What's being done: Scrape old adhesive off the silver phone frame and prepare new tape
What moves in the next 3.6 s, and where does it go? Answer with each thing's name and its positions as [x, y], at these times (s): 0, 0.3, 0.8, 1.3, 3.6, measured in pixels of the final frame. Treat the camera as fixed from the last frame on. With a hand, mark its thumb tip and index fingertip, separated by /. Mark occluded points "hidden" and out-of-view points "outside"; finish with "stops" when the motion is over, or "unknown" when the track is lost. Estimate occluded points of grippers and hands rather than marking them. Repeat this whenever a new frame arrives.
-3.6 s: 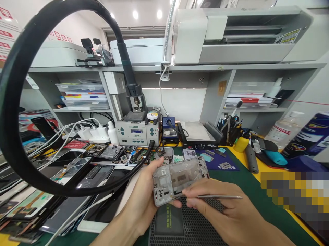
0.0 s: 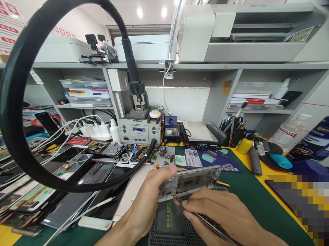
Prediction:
silver phone frame: [189, 182] [191, 183] [194, 186] [199, 189] hidden
left hand: [176, 166]/[187, 173] [177, 168]/[187, 175] [183, 174]/[197, 182] [187, 180]/[201, 187] unknown

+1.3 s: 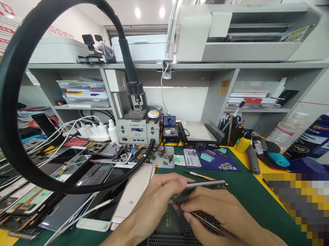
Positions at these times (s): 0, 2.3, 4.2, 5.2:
perforated metal tweezers: [207, 223] hidden [230, 184] [238, 158]

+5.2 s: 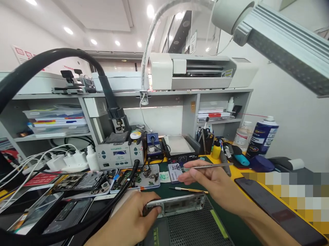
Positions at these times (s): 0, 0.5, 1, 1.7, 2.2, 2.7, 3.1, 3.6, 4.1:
silver phone frame: [177, 204] [174, 207] [173, 202] [171, 202] [172, 200] stops
perforated metal tweezers: [205, 167] [196, 172] [188, 177] [179, 199] [175, 203] [170, 208] [168, 241] [167, 236] [169, 233]
left hand: [163, 207]/[164, 218] [161, 210]/[168, 215] [159, 205]/[162, 209] [153, 210]/[156, 208] [151, 211]/[157, 208] [150, 211]/[155, 209] [152, 211]/[158, 210] stops
right hand: [190, 167]/[183, 170] [177, 172]/[177, 181] [169, 180]/[168, 182] [166, 208]/[165, 211] [160, 207]/[159, 215] [161, 212]/[157, 214] [163, 228]/[154, 228] [161, 223]/[154, 228] [163, 221]/[153, 216]

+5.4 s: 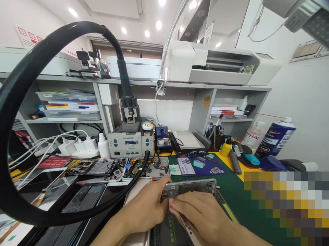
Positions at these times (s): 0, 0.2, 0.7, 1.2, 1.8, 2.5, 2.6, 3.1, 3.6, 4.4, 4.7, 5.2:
perforated metal tweezers: [187, 226] [186, 227] [192, 222] [192, 220] [192, 219] [189, 229] [189, 229] [188, 227] [183, 227] [178, 228] [181, 229] [194, 229]
left hand: [169, 201]/[174, 202] [170, 202]/[176, 202] [173, 199]/[181, 191] [171, 198]/[183, 189] [169, 200]/[176, 199] [166, 204]/[176, 201] [167, 204]/[177, 200] [169, 201]/[176, 201] [164, 205]/[176, 200] [164, 201]/[169, 205] [168, 201]/[170, 206] [168, 198]/[168, 203]
right hand: [181, 210]/[171, 206] [183, 214]/[170, 209] [184, 210]/[174, 202] [184, 209]/[175, 200] [177, 202]/[172, 195] [180, 215]/[170, 207] [179, 216]/[170, 207] [179, 213]/[169, 204] [175, 211]/[165, 206] [173, 213]/[162, 208] [172, 217]/[164, 210] [182, 213]/[172, 208]

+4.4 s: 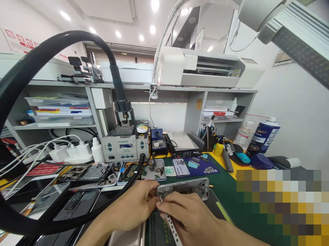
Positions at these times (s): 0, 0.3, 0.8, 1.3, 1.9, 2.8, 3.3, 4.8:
silver phone frame: [184, 191] [184, 192] [183, 190] [183, 190] [184, 191] [185, 190] [180, 191] [178, 204]
perforated metal tweezers: [172, 228] [173, 228] [187, 223] [184, 223] [178, 227] [178, 223] [214, 176] [200, 173]
left hand: [158, 202]/[163, 206] [162, 202]/[164, 206] [162, 199]/[162, 204] [163, 198]/[161, 205] [163, 200]/[164, 207] [162, 202]/[164, 207] [166, 192]/[169, 188] [170, 201]/[167, 199]
right hand: [167, 214]/[156, 209] [166, 217]/[158, 211] [175, 212]/[165, 208] [175, 213]/[164, 203] [167, 213]/[160, 211] [170, 209]/[159, 201] [193, 178]/[187, 188] [179, 181]/[184, 199]

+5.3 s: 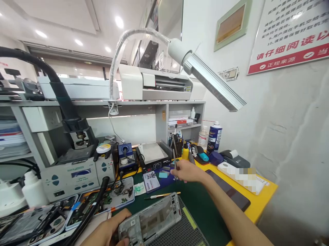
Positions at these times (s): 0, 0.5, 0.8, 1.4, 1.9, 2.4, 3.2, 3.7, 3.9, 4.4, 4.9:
silver phone frame: [146, 225] [150, 224] [152, 223] [151, 224] [146, 208] [135, 184] [135, 184] [135, 185] [136, 185] [139, 188] [144, 207]
perforated metal tweezers: [174, 163] [160, 192] [151, 195] [151, 195] [151, 195] [151, 195] [151, 195] [151, 195] [151, 195] hidden hidden
small gold-handled brush: [165, 195] [165, 195] [150, 203] [146, 190] [112, 217] [127, 192] [121, 196] [123, 195] [120, 197] [127, 193] [127, 203]
right hand: [171, 173]/[172, 171] [172, 192]/[174, 190] [163, 197]/[163, 192] [163, 182]/[166, 182] [159, 183]/[163, 186] [159, 171]/[160, 174] [156, 174]/[159, 177] [156, 172]/[160, 176] [155, 174]/[160, 177] [159, 171]/[164, 176] [163, 186]/[167, 188]

